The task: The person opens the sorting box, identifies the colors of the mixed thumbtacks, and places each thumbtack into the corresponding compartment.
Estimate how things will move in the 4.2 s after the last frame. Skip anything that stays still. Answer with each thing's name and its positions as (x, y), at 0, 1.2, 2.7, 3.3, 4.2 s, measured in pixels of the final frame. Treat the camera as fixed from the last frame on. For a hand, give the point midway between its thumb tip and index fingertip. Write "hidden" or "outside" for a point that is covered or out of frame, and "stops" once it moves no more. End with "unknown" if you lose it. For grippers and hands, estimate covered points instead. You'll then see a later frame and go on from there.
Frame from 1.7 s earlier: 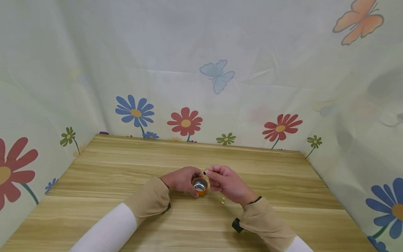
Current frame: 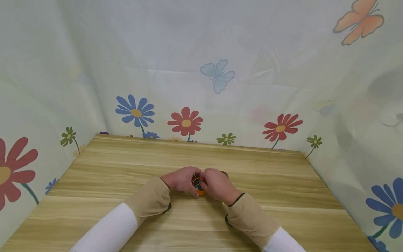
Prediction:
right hand: (205, 181) (205, 182) (220, 188) (226, 194) (228, 195)

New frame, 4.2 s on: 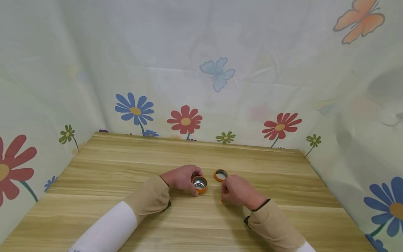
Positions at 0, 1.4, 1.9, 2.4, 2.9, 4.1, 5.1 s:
green thumbtack: hidden hidden (215, 178) (210, 175) (215, 173) (224, 173) (224, 175)
right hand: (227, 193) (223, 185) (218, 180) (215, 176) (219, 175) (224, 174) (225, 176)

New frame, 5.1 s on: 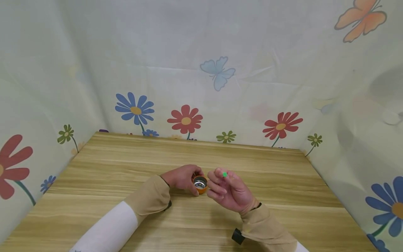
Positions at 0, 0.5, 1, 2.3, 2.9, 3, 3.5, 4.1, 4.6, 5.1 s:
green thumbtack: (225, 175) (219, 173) (205, 176) hidden hidden hidden hidden hidden hidden hidden
right hand: (226, 176) (222, 175) (209, 176) (204, 181) (205, 182) (205, 181) (204, 182) (202, 183) (202, 183) (208, 188)

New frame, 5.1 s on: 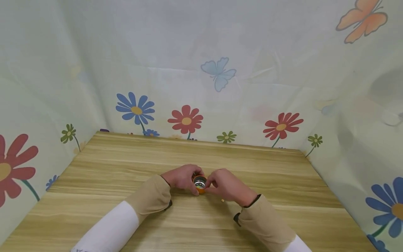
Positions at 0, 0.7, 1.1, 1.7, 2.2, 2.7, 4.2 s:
orange thumbtack: (223, 200) hidden hidden hidden (213, 187) (211, 183) (220, 181)
right hand: (209, 188) (226, 196) (227, 196) (225, 194) (216, 187) (215, 183) (223, 181)

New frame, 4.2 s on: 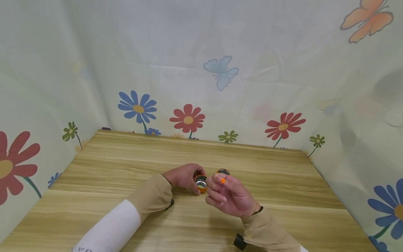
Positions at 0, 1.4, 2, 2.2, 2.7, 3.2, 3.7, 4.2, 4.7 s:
orange thumbtack: (223, 181) (217, 181) (208, 178) (206, 176) (205, 176) hidden hidden hidden hidden
right hand: (225, 181) (218, 182) (212, 179) stops

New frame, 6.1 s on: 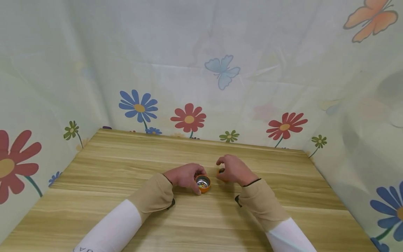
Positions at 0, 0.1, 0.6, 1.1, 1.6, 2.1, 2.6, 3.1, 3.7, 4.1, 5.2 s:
round orange tin lid: (222, 172) (222, 172) (222, 173) (222, 172) (221, 169) (219, 166) (215, 167) (211, 168) (206, 175) (205, 177) (203, 180)
right hand: (220, 170) (221, 170) (223, 171) (223, 171) (219, 169) (218, 166) (218, 169) (214, 170) (208, 177) (207, 180) (203, 182)

